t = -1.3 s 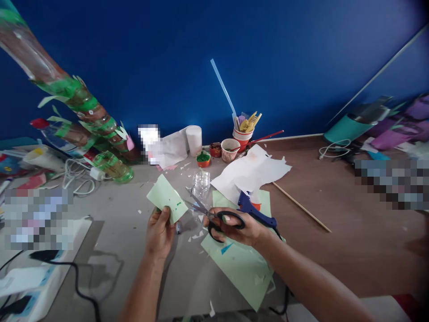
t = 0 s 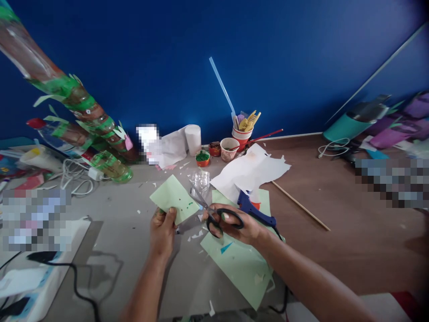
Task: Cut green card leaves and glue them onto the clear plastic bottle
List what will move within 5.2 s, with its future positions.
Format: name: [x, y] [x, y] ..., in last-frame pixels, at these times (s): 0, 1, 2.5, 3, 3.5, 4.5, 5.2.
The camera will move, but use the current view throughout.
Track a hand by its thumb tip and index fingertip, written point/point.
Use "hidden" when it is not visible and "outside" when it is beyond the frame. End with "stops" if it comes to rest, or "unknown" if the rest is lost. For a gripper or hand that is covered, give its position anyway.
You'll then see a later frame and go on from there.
folded light green card piece: [174, 199] [185, 205] [187, 207] [183, 202] [179, 209] [185, 213] [183, 211]
left hand: [175, 207]/[174, 206] [187, 216]/[187, 214] [190, 218]/[190, 214] [170, 213]/[176, 214] [171, 212]/[173, 211] [184, 210]/[186, 210] [182, 209]/[181, 201]
right hand: [225, 217]/[217, 222] [224, 213]/[209, 210] [227, 211]/[213, 214] [224, 221]/[206, 212] [221, 226]/[201, 215] [219, 223]/[201, 214] [214, 219]/[210, 221]

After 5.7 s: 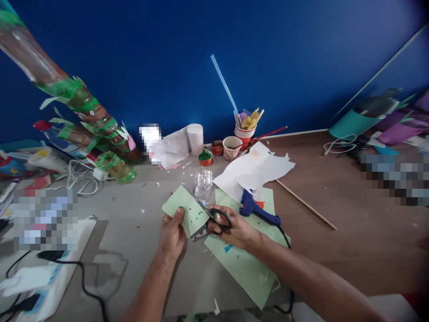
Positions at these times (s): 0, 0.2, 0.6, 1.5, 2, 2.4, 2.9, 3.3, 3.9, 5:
black-handled scissors: [211, 215] [210, 211] [208, 213] [206, 216] [216, 228] hidden hidden hidden hidden hidden
folded light green card piece: [185, 210] [184, 210] [165, 205] [175, 205] [191, 204] [180, 201] [196, 214] [207, 204] [202, 203] [202, 208]
speckled light green card piece: hidden hidden hidden hidden [207, 212] [212, 220] [213, 235] stops
left hand: [183, 207]/[182, 203] [182, 207]/[182, 202] [162, 203]/[159, 199] [173, 204]/[172, 201] [180, 207]/[185, 212] [166, 202]/[172, 204] [177, 206]/[185, 206] [194, 220]/[182, 197] [195, 216]/[189, 203] [191, 215]/[192, 214]
right hand: [218, 218]/[209, 214] [220, 213]/[210, 209] [211, 222]/[207, 213] [211, 218]/[206, 216] [217, 205]/[217, 204] [224, 210]/[224, 209] [212, 214]/[207, 204] [217, 205]/[216, 190] [219, 207]/[212, 193] [219, 209]/[212, 209]

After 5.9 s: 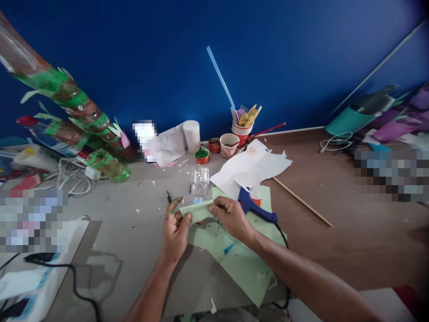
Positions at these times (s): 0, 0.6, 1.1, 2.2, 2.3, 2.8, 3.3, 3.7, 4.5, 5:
folded light green card piece: [197, 211] [197, 211] [199, 207] [205, 215] [205, 215] [208, 222] [203, 229] [200, 225] [198, 212] [198, 210]
left hand: [189, 212]/[180, 198] [190, 211]/[184, 203] [185, 211]/[192, 212] [193, 214]/[193, 228] [193, 214]/[194, 228] [195, 218]/[194, 232] [193, 216]/[189, 226] [188, 212]/[187, 219] [192, 214]/[192, 222] [194, 215]/[193, 218]
right hand: [210, 206]/[217, 214] [209, 209]/[214, 214] [211, 204]/[220, 211] [209, 204]/[213, 209] [210, 203]/[214, 209] [209, 212]/[213, 218] [204, 221]/[216, 227] [204, 212]/[221, 218] [207, 210]/[223, 215] [207, 208]/[220, 214]

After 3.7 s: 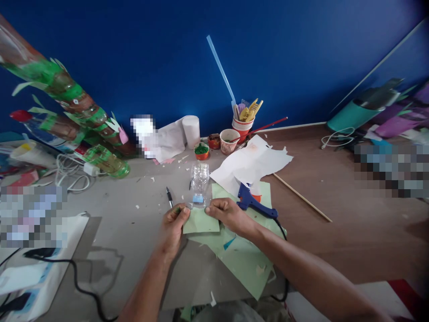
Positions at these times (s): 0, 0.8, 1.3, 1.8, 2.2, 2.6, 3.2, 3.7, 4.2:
folded light green card piece: [200, 221] [198, 208] [198, 206] [198, 205] [197, 205] [196, 205] [204, 215] [210, 225] [217, 235]
left hand: [188, 208]/[187, 214] [192, 209]/[192, 218] [194, 211]/[193, 214] [194, 211]/[192, 217] [192, 211]/[191, 217] [196, 211]/[193, 219] [206, 219]/[198, 230] [214, 226]/[209, 230] [216, 236]/[215, 238]
right hand: [204, 208]/[222, 214] [207, 206]/[223, 211] [207, 203]/[221, 210] [207, 203]/[220, 209] [205, 208]/[220, 214] [203, 210]/[219, 214] [208, 205]/[209, 208] [207, 214]/[209, 218] [208, 218]/[214, 225]

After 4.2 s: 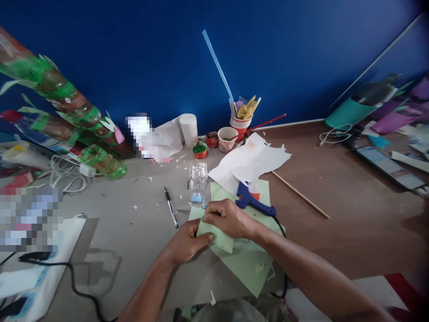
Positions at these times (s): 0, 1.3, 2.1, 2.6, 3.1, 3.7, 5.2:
black-handled scissors: hidden hidden [211, 209] [210, 207] [213, 191] [198, 214] [205, 213]
folded light green card piece: [216, 234] [197, 210] [175, 197] [173, 197] [168, 198] [171, 200] [162, 195]
left hand: [215, 235]/[214, 237] [204, 220]/[202, 225] [184, 205]/[181, 214] [182, 205]/[179, 212] [178, 208]/[178, 207] [180, 208]/[182, 206] [167, 201]/[171, 205]
right hand: [206, 217]/[213, 225] [207, 203]/[210, 213] [219, 190]/[217, 195] [218, 205]/[217, 208] [227, 184]/[227, 186] [205, 208]/[200, 205] [219, 212]/[203, 224]

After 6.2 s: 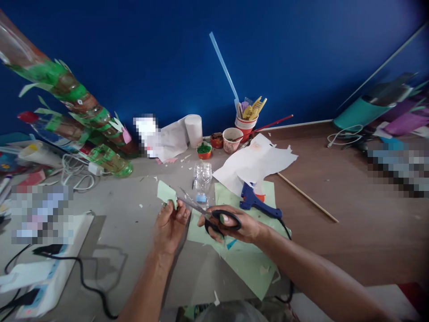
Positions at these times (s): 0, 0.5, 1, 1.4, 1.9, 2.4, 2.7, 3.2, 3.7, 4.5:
left hand: [173, 200]/[175, 205] [173, 201]/[174, 207] [173, 201]/[173, 206] [171, 201]/[172, 205] [171, 200]/[172, 204] [171, 200]/[173, 202] [172, 200]/[172, 202] [172, 200]/[174, 203] [172, 200]/[174, 203] [180, 204]/[182, 206]
right hand: [223, 219]/[201, 226] [224, 216]/[205, 221] [221, 219]/[200, 225] [219, 223]/[199, 230] [217, 225]/[199, 233] [217, 225]/[198, 232] [220, 218]/[201, 227] [224, 213]/[205, 222] stops

